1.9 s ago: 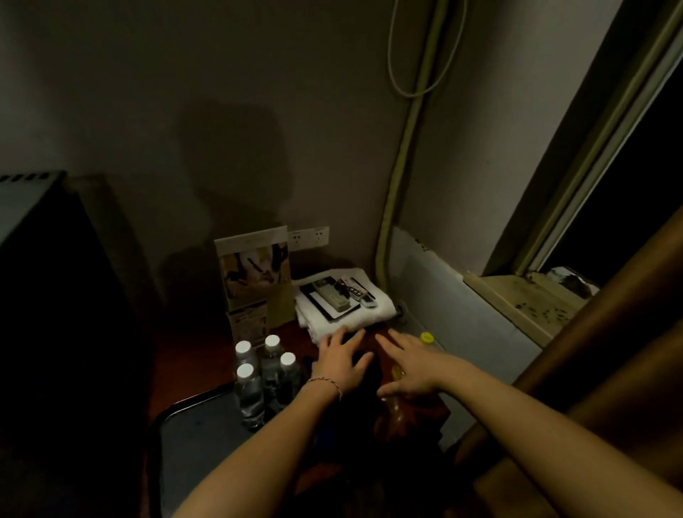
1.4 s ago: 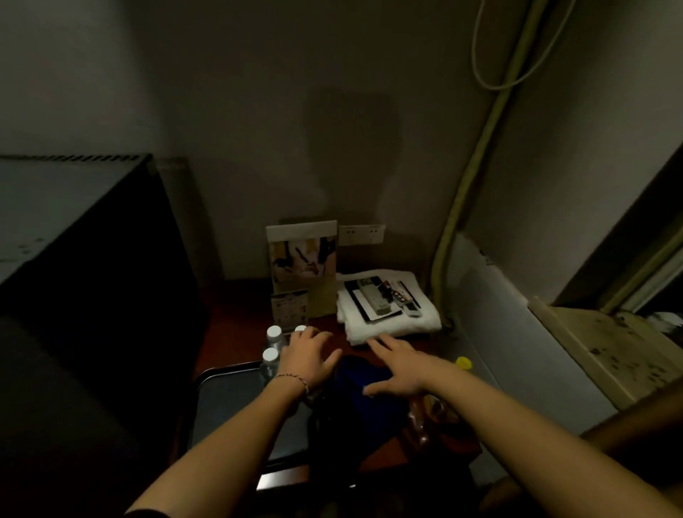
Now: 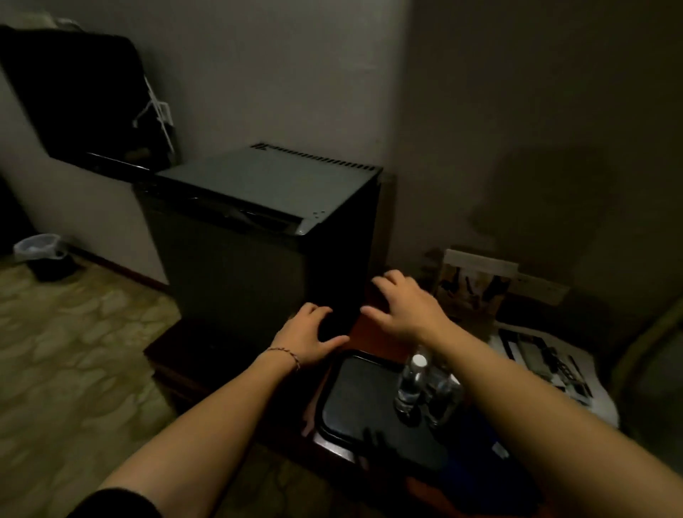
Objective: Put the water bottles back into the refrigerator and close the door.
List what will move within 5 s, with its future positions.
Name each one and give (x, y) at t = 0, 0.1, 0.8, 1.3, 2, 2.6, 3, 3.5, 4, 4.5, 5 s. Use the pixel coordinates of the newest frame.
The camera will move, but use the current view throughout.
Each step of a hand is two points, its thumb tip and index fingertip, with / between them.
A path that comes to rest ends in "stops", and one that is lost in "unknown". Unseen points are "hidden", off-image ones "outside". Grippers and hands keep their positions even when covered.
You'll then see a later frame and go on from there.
black mini fridge door: (226, 283) (226, 283) (217, 295) (207, 298) (169, 452) (261, 440) stops
clear water bottle with white cap: (411, 387) (411, 387) (411, 387) (411, 387) (411, 387) (411, 387) (411, 387) (410, 404) (404, 397) (405, 417) outside
clear water bottle with white cap: (443, 402) (443, 402) (443, 402) (443, 402) (443, 402) (443, 402) (443, 402) (451, 404) (441, 401) (468, 435) outside
left hand: (347, 336)/(330, 307) (315, 330)/(297, 304) (190, 235)/(173, 190) (180, 238)/(159, 207) (173, 431)/(115, 398) outside/(414, 444) (453, 453)/(407, 413) (452, 390)/(430, 358) (432, 374)/(425, 364) (436, 403)/(430, 397) outside
right hand: (363, 307)/(373, 277) (323, 273)/(334, 242) (196, 247)/(225, 205) (221, 265)/(256, 221) (325, 485)/(377, 404) outside/(528, 478) (499, 459)/(518, 415) (466, 400)/(463, 369) (444, 392)/(445, 379) (473, 423)/(474, 409) outside

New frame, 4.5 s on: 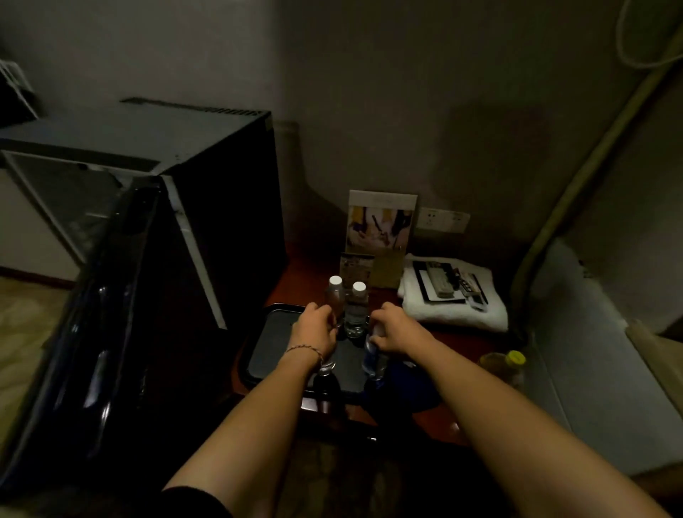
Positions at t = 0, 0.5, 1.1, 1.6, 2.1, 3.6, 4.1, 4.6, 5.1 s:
clear water bottle with white cap: (326, 352) (291, 510) outside outside (20, 351) (150, 263) (148, 256) (145, 249) (145, 249)
clear water bottle with white cap: (375, 352) outside outside outside (53, 342) (171, 260) stops
left hand: (336, 327)/(331, 323) outside outside outside outside (147, 234)/(150, 221) (91, 252)/(99, 244) (2, 323)/(20, 301) outside
right hand: (370, 338)/(373, 326) (344, 511)/(348, 484) outside outside (12, 320)/(29, 310) (155, 240)/(160, 236) (98, 258)/(124, 242) outside/(36, 287) outside

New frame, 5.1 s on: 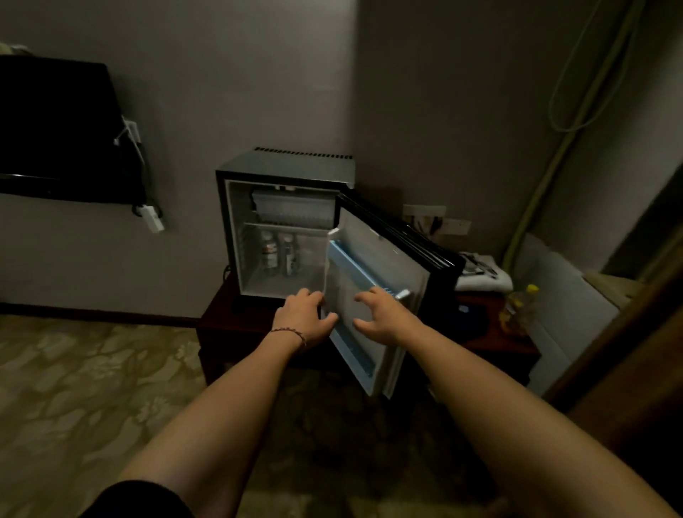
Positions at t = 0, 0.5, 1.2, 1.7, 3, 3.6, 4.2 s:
clear water bottle with white cap: (408, 278) (408, 278) (408, 278) (408, 278) (422, 291) (461, 358) (427, 455)
clear water bottle with white cap: (426, 282) (426, 282) (426, 282) (426, 282) (445, 286) (506, 350) (483, 439)
left hand: (336, 313)/(323, 307) (451, 372)/(434, 359) (494, 303)/(472, 296) (447, 267)/(430, 263) (434, 275)/(426, 274) (476, 335)/(465, 329) (449, 417)/(430, 407)
right hand: (354, 322)/(357, 300) (468, 360)/(468, 342) (513, 303)/(507, 292) (462, 267)/(459, 260) (443, 275)/(442, 272) (500, 328)/(495, 325) (472, 414)/(465, 406)

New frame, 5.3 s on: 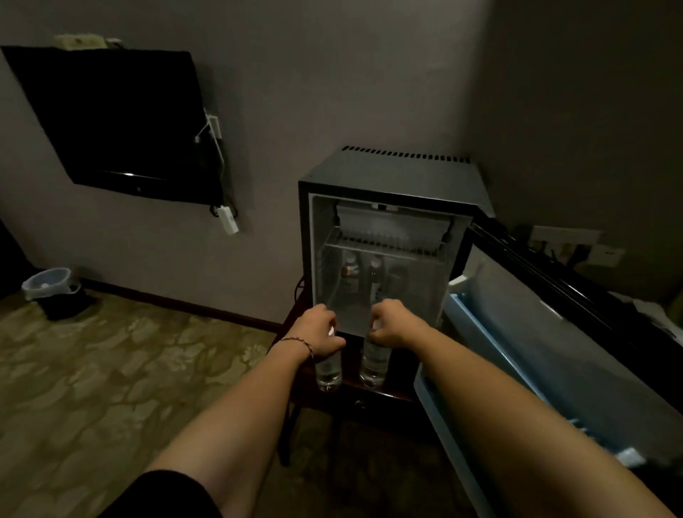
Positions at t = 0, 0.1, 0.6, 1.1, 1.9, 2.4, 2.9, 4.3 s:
black mini fridge door: (555, 374) (555, 374) (555, 374) (555, 374) (555, 374) (555, 374) (538, 415) (362, 319)
clear water bottle with white cap: (328, 365) (330, 339) (339, 301) (345, 294) (345, 283) (345, 283) (345, 283) hidden
clear water bottle with white cap: (375, 358) (372, 337) (367, 305) (368, 296) (371, 287) (371, 287) (371, 287) hidden
left hand: (344, 339)/(335, 331) (348, 317)/(338, 310) (348, 287)/(347, 283) (358, 274)/(356, 270) (357, 286)/(346, 281) (365, 340)/(352, 316) (438, 405)/(407, 354) (255, 294)/(248, 282)
right hand: (368, 338)/(369, 330) (365, 315)/(366, 310) (363, 283)/(363, 278) (362, 273)/(366, 265) (364, 292)/(370, 282) (410, 318)/(429, 299) (594, 422)/(666, 377) (299, 287)/(322, 236)

